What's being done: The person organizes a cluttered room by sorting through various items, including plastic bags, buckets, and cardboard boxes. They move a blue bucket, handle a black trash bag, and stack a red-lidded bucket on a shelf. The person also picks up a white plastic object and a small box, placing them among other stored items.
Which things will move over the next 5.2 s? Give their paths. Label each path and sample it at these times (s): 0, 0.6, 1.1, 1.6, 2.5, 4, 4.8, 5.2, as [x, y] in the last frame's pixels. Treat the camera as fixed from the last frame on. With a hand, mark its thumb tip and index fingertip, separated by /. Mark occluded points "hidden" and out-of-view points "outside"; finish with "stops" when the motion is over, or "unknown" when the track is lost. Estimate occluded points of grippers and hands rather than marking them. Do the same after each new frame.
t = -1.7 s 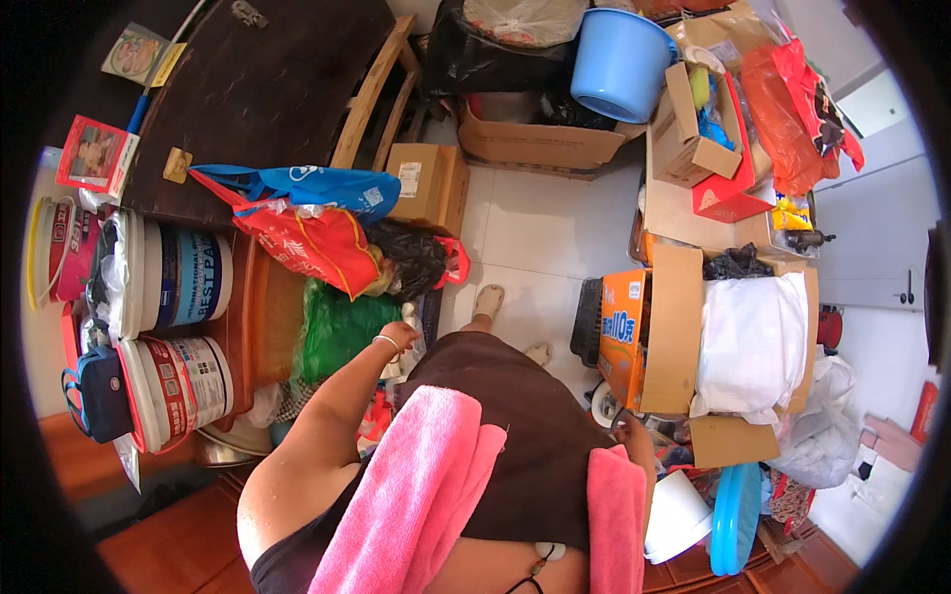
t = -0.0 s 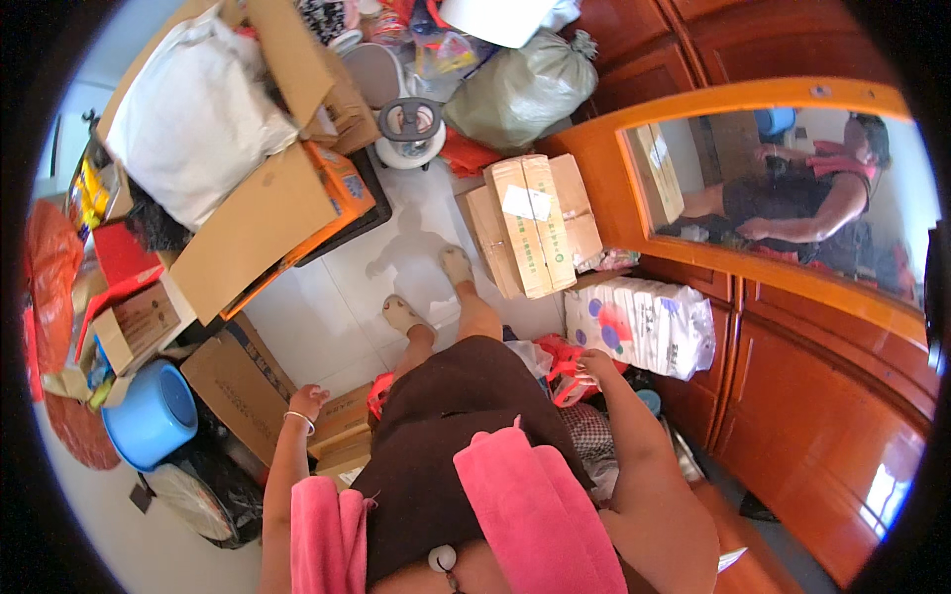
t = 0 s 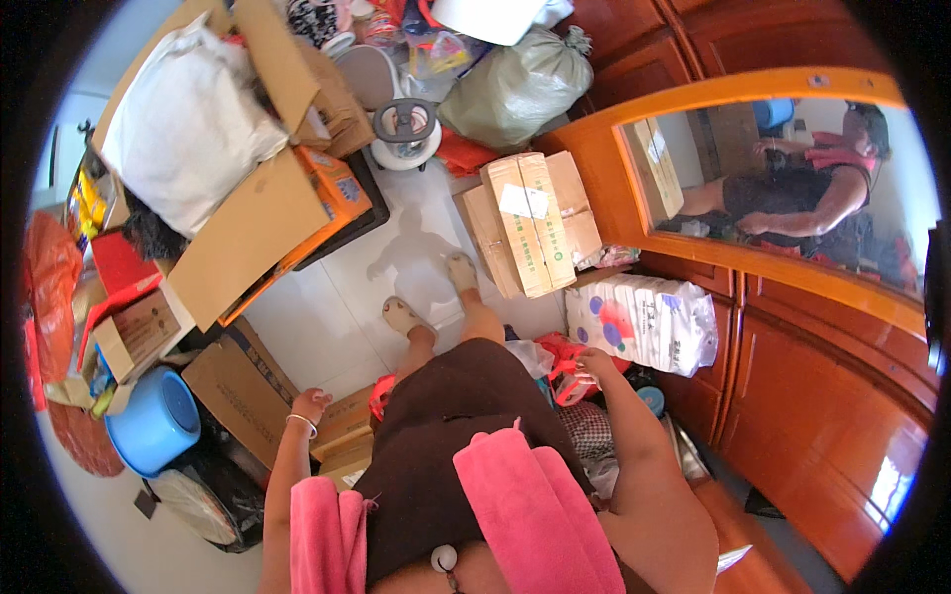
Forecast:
narrow cardboard box with green print: [528, 224] [528, 224] [527, 227] [522, 235] [597, 324] [555, 314] stops
large taped brown cardboard box: [572, 212] [572, 212] [572, 212] [572, 212] [572, 212] [530, 226] [524, 223] [504, 225]
left hand: [329, 400]/[326, 392] [445, 302]/[424, 286] [504, 189]/[481, 160] [510, 172]/[493, 172] [520, 319]/[507, 318] [428, 381]/[419, 377] [453, 398]/[442, 389] [450, 397]/[436, 388]
right hand: [575, 358]/[576, 352] [553, 317]/[550, 317] [545, 302]/[543, 303] [544, 286]/[540, 282] [608, 349]/[633, 336] [540, 259]/[542, 255] [547, 258]/[550, 249] [533, 268]/[533, 264]

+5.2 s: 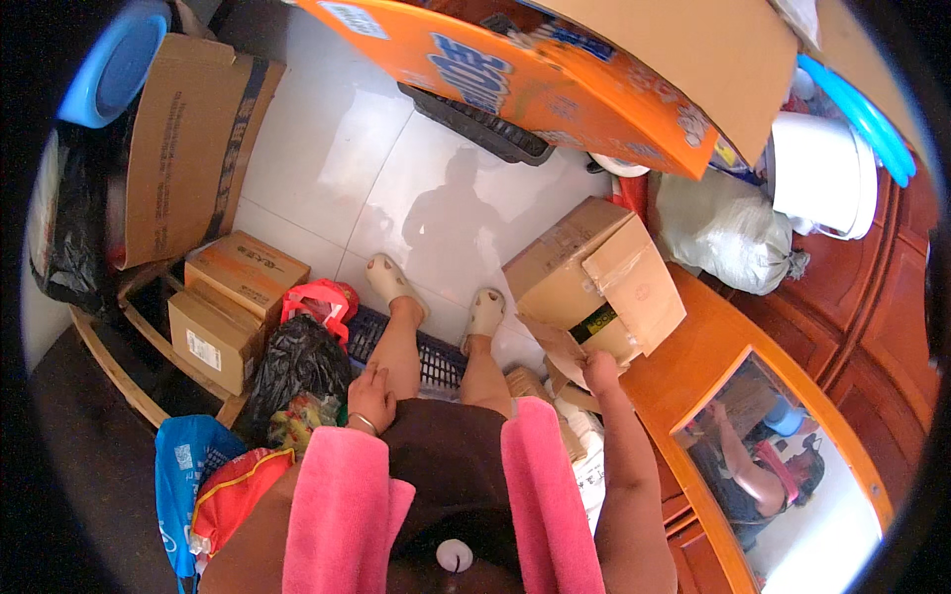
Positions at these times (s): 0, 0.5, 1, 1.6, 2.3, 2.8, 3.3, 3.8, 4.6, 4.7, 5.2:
large taped brown cardboard box: [597, 297] [535, 292] [519, 276] [520, 279] [472, 258] [402, 201] [327, 184] [337, 182] [331, 176] [327, 176] [285, 212]
left hand: [389, 393]/[384, 369] [404, 389]/[392, 365] [479, 325]/[478, 328] [469, 346]/[471, 347] [429, 348]/[434, 341] [308, 261]/[309, 258] [299, 241]/[281, 232] [379, 311]/[378, 313] [355, 279]/[347, 274] [349, 276]/[342, 277] [309, 300]/[309, 303]
right hand: [582, 362]/[585, 357] [513, 363]/[514, 362] [492, 350]/[498, 347] [618, 299]/[611, 302] [549, 231]/[550, 224] [472, 214]/[477, 210] [402, 191]/[411, 187] [422, 187]/[432, 173] [336, 121]/[352, 114] [331, 125]/[345, 114] [285, 174]/[290, 155]

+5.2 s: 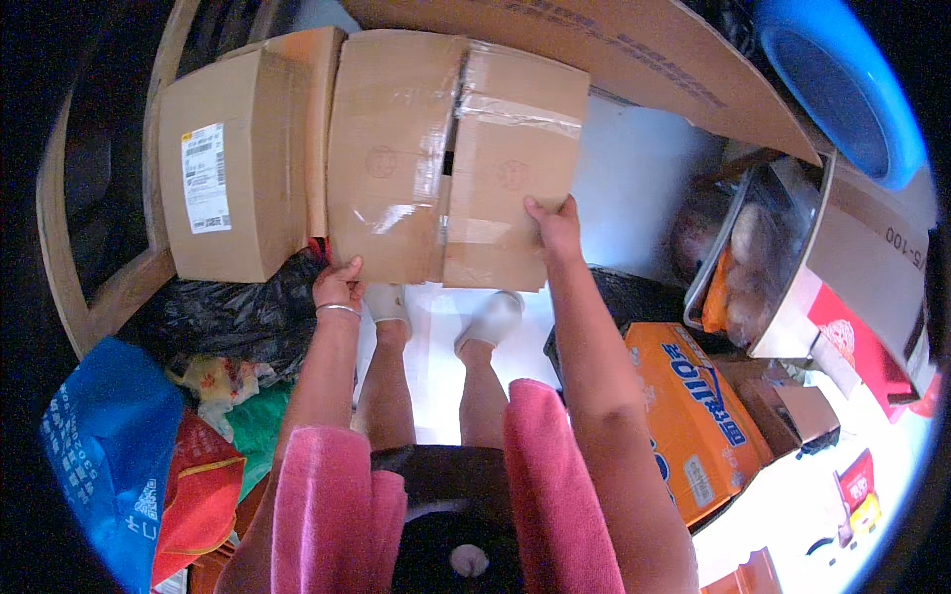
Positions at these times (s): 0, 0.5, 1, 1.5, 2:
large taped brown cardboard box: [452, 163] [442, 151] stops
left hand: [357, 262]/[346, 252] [348, 277]/[349, 285] [313, 434]/[298, 414] [336, 482]/[321, 459] [294, 472]/[288, 463]
right hand: [527, 199]/[546, 188] [500, 292]/[541, 269] [540, 461]/[562, 442] [573, 493]/[578, 478] [586, 527]/[578, 528]

